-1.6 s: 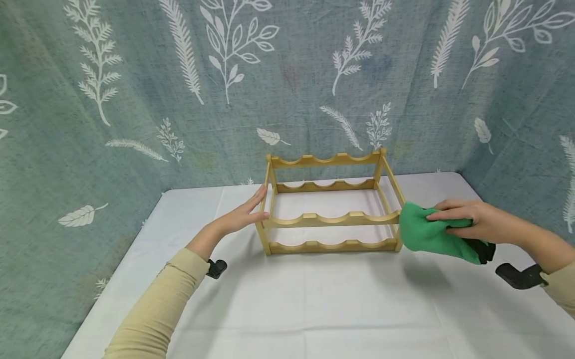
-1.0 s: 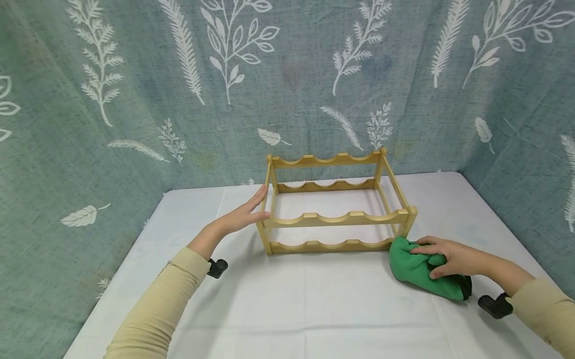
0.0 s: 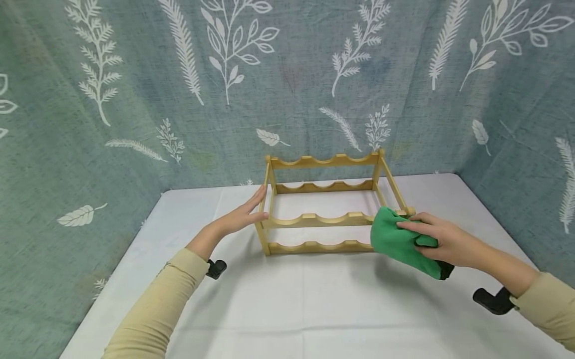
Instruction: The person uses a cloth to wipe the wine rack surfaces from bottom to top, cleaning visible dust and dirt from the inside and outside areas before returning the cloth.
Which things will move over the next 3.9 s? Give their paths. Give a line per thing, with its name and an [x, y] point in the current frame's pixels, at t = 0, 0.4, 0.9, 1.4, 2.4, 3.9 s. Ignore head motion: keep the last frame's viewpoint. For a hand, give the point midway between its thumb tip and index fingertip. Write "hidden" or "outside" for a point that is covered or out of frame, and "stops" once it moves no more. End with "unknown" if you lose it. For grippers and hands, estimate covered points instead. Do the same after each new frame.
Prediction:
green cloth: [402, 241] [328, 239] [276, 243] [313, 240] [400, 245] [360, 253]
right hand: [394, 236] [321, 236] [268, 239] [306, 235] [389, 235] [353, 239]

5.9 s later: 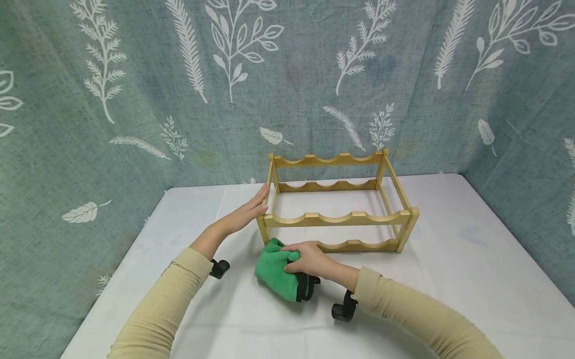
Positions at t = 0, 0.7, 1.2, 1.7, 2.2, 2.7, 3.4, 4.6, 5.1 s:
green cloth: [279, 270] [266, 262] [285, 269] [362, 244] [428, 228] [412, 191] [309, 211] [315, 210] [350, 212]
wooden wine rack: [334, 202] [334, 202] [334, 202] [334, 202] [332, 210] [339, 224] [343, 227] stops
left hand: [259, 193] [258, 194] [258, 194] [259, 195] [257, 203] [259, 216] stops
right hand: [270, 256] [259, 249] [277, 256] [353, 235] [420, 215] [402, 180] [294, 204] [303, 206] [335, 205]

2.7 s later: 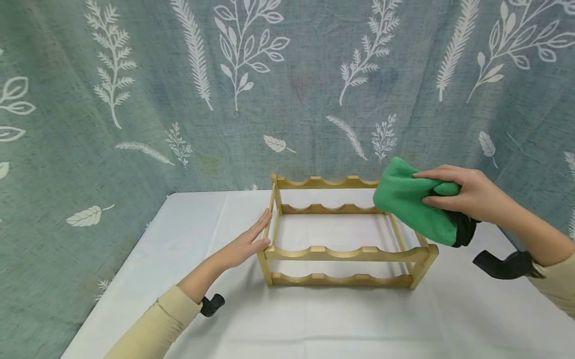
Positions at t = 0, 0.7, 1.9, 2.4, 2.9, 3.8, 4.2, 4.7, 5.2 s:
green cloth: [415, 200] [312, 218] [317, 217] [352, 219] [380, 221] [297, 221] [313, 221] [350, 222] hidden
right hand: [406, 189] [297, 211] [306, 213] [338, 213] [367, 213] [285, 216] [299, 216] [334, 216] unknown

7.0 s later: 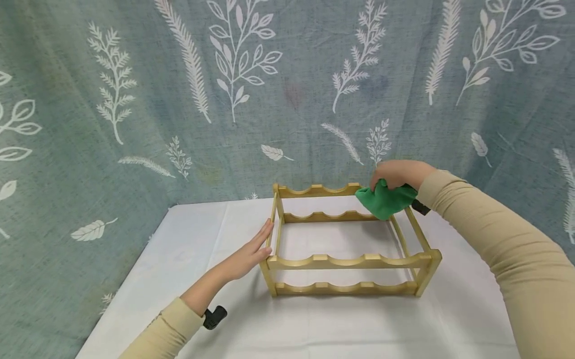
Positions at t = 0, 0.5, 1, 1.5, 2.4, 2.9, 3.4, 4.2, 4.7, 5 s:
green cloth: [385, 199] [372, 201] [320, 199] [299, 202] [387, 191] [403, 161] [396, 176] [396, 180] [403, 190] [409, 201]
wooden wine rack: [344, 238] [344, 238] [344, 238] [344, 238] [344, 238] [344, 238] [344, 238] [340, 238] [334, 240] [328, 240]
right hand: [369, 188] [356, 188] [308, 190] [288, 195] [373, 178] [391, 150] [385, 172] [386, 178] [392, 188] [396, 199]

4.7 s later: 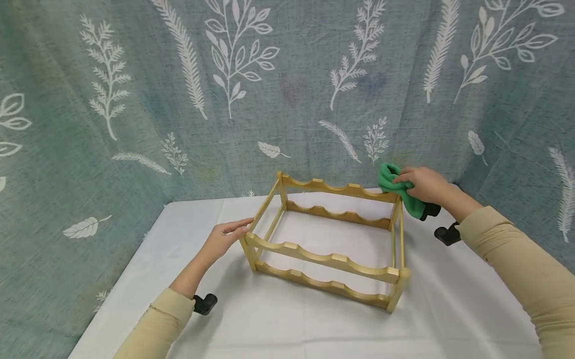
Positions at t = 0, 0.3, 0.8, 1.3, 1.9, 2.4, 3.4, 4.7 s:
green cloth: [400, 188] [406, 199] [406, 219] [412, 188] [395, 214] [400, 230] [417, 253] [311, 311]
wooden wine rack: [331, 238] [324, 238] [319, 239] [320, 239] [320, 238] [326, 233] [329, 227] [333, 219]
left hand: [241, 222] [235, 212] [232, 196] [257, 210] [272, 234] [270, 220] [274, 239] [278, 230]
right hand: [389, 186] [393, 197] [394, 216] [401, 184] [384, 216] [385, 235] [402, 237] [299, 303]

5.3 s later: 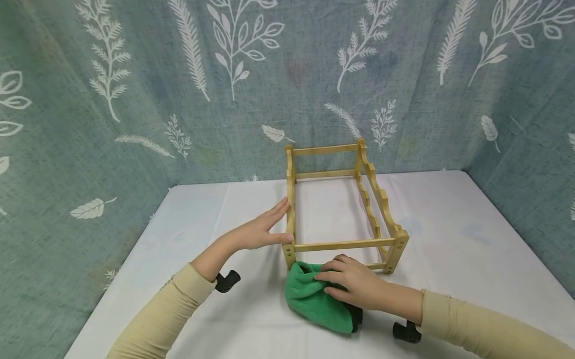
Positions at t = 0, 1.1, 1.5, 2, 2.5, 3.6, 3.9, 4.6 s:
green cloth: [316, 297] [312, 294] [306, 300] [306, 304] [327, 296] [374, 299] [307, 295] [307, 301]
right hand: [308, 284] [306, 297] [295, 297] [295, 309] [317, 297] [362, 297] [302, 295] [299, 303]

